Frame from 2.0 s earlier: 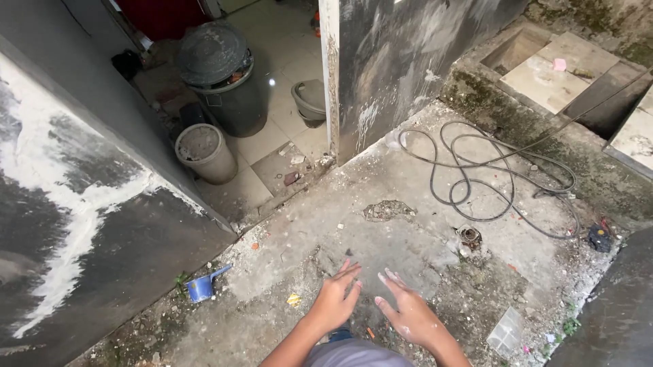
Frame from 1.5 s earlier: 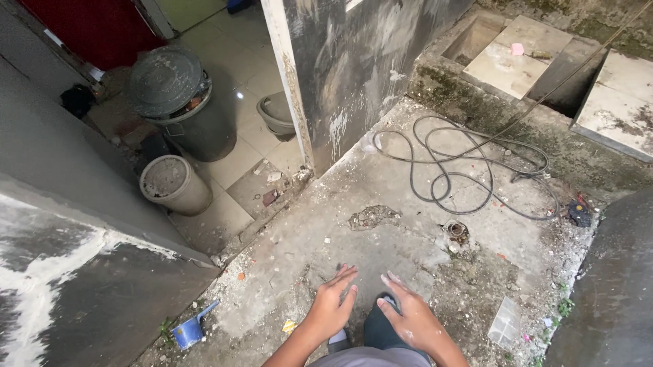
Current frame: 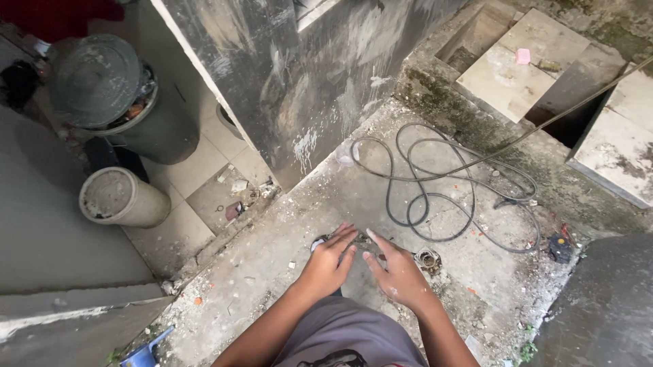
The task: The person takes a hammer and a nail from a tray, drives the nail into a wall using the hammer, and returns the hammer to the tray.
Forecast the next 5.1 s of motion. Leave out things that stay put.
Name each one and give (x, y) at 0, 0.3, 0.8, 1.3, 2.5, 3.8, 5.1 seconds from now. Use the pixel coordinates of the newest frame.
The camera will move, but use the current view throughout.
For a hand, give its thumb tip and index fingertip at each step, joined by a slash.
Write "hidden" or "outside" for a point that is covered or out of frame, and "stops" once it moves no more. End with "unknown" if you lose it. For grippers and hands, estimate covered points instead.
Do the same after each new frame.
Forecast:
left hand: (352, 251)/(355, 234) (347, 201)/(351, 186) (349, 144)/(353, 132) (368, 69)/(368, 59) outside (341, 8)/outside (344, 4)/outside
right hand: (365, 256)/(370, 232) (364, 213)/(369, 194) (365, 142)/(368, 126) (385, 55)/(384, 45) (368, 2)/outside (351, 9)/outside (353, 2)/outside

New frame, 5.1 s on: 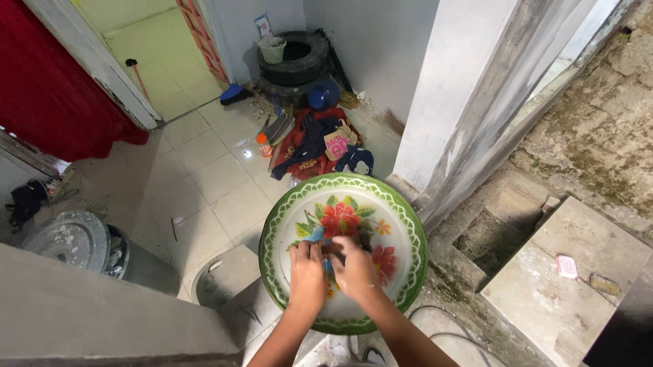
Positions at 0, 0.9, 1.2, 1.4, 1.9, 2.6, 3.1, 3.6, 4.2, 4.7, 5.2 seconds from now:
ball-peen hammer with wooden handle: (342, 247) (355, 271) (354, 303) (357, 324) outside outside outside outside outside outside outside
left hand: (316, 271)/(319, 242) (330, 322)/(339, 304) (328, 331)/(333, 313) (334, 343)/(336, 324) outside/(359, 363) outside outside outside outside outside outside
right hand: (333, 256)/(336, 239) (355, 271)/(350, 264) (355, 310)/(356, 298) (356, 330)/(354, 315) outside outside outside outside outside outside outside

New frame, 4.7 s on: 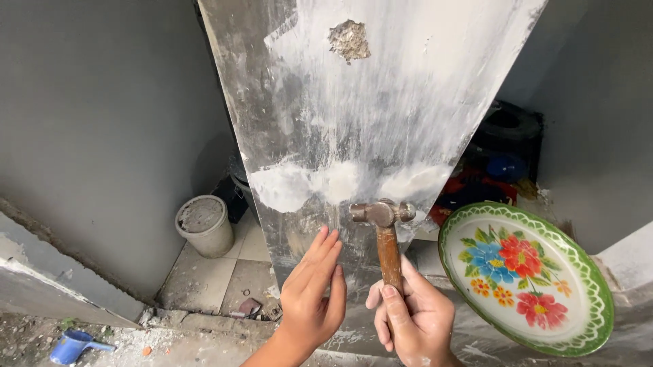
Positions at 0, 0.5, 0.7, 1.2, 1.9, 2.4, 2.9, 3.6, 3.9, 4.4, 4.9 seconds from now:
ball-peen hammer with wooden handle: (389, 255) (378, 217) (371, 207) (375, 174) (388, 140) (390, 188) (379, 220) (381, 245) (382, 241) (389, 225) (390, 215)
left hand: (334, 265)/(337, 241) (329, 213)/(331, 189) (321, 201)/(323, 177) (321, 181)/(322, 149) (339, 155)/(341, 118) (334, 203)/(337, 173) (326, 231)/(328, 204) (320, 248)/(324, 222) (319, 245)/(323, 217) (318, 234)/(322, 207) (320, 220)/(323, 191)
right hand: (389, 287)/(392, 247) (372, 245)/(380, 211) (366, 233)/(374, 202) (369, 200)/(379, 169) (383, 170)/(390, 134) (382, 213)/(385, 183) (371, 241)/(380, 210) (372, 266)/(375, 240) (375, 261)/(377, 235) (382, 246)/(385, 219) (381, 238)/(391, 206)

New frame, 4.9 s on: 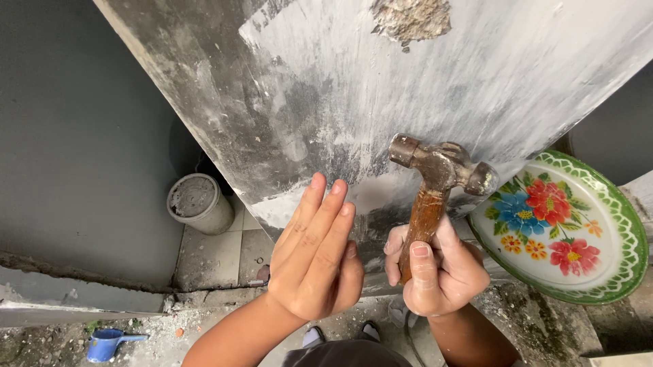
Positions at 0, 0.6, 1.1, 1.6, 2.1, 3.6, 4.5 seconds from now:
ball-peen hammer with wooden handle: (428, 208) (458, 164) (499, 54) outside outside hidden hidden
left hand: (342, 234)/(343, 200) (340, 194)/(351, 155) (356, 107)/(378, 27) (367, 18)/outside outside unknown
right hand: (422, 241)/(428, 195) (446, 204)/(439, 157) (475, 137)/(479, 54) (481, 84)/outside (520, 27)/outside unknown

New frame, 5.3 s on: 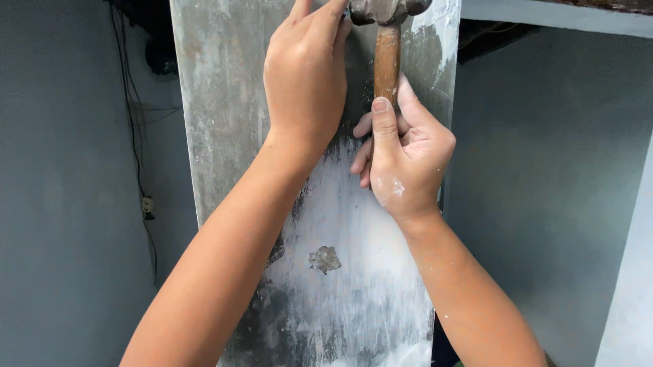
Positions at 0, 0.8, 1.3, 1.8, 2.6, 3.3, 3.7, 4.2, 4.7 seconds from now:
ball-peen hammer with wooden handle: (387, 67) (388, 54) (382, 64) (383, 63) (383, 69) (364, 69) (386, 59) (372, 64) (397, 59)
small metal nail: hidden (346, 14) (348, 11) (344, 8) hidden hidden hidden hidden (290, 14)
left hand: (341, 26)/(342, 1) (340, 19)/(341, 11) (342, 21)/(348, 12) (344, 10)/(338, 2) (329, 15)/(325, 12) (298, 21)/(295, 20) (296, 17)/(292, 16) (293, 16)/(287, 15) (296, 15)/(289, 10)
right hand: (378, 100)/(383, 62) (379, 90)/(383, 55) (375, 92)/(376, 59) (382, 85)/(360, 78) (382, 92)/(364, 96) (358, 98)/(367, 63) (398, 84)/(357, 101) (353, 92)/(354, 79) (383, 83)/(376, 97)

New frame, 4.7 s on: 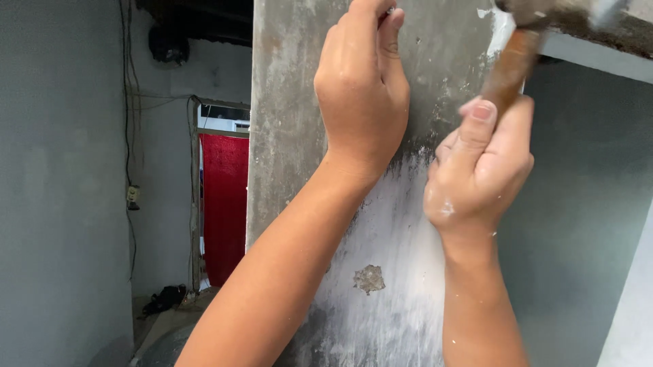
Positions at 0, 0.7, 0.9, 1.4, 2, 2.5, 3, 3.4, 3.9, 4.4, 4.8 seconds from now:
ball-peen hammer with wooden handle: (507, 75) (479, 70) (530, 88) (488, 82) (526, 73) (430, 109) (471, 106) (469, 103) (476, 105) (463, 80) (601, 101)
small metal nail: (389, 12) (392, 11) (396, 19) (408, 28) (413, 42) (417, 65) (431, 47) (429, 58) (432, 57) (433, 30) (440, 50)
left hand: (394, 14)/(389, 8) (394, 20)/(392, 17) (398, 19)/(395, 11) (404, 28)/(402, 18) (413, 20)/(412, 11) (398, 60)/(403, 56) (418, 41)/(422, 37) (421, 56)/(421, 55) (422, 63)/(422, 62) (415, 44)/(418, 42) (425, 28)/(426, 24)
right hand: (488, 100)/(465, 115) (458, 89)/(446, 120) (495, 121)/(470, 121) (470, 123)/(444, 147) (499, 115)/(465, 122) (424, 134)/(419, 159) (454, 137)/(440, 153) (456, 132)/(447, 159) (461, 129)/(456, 163) (453, 105)/(448, 135) (564, 146)/(561, 104)

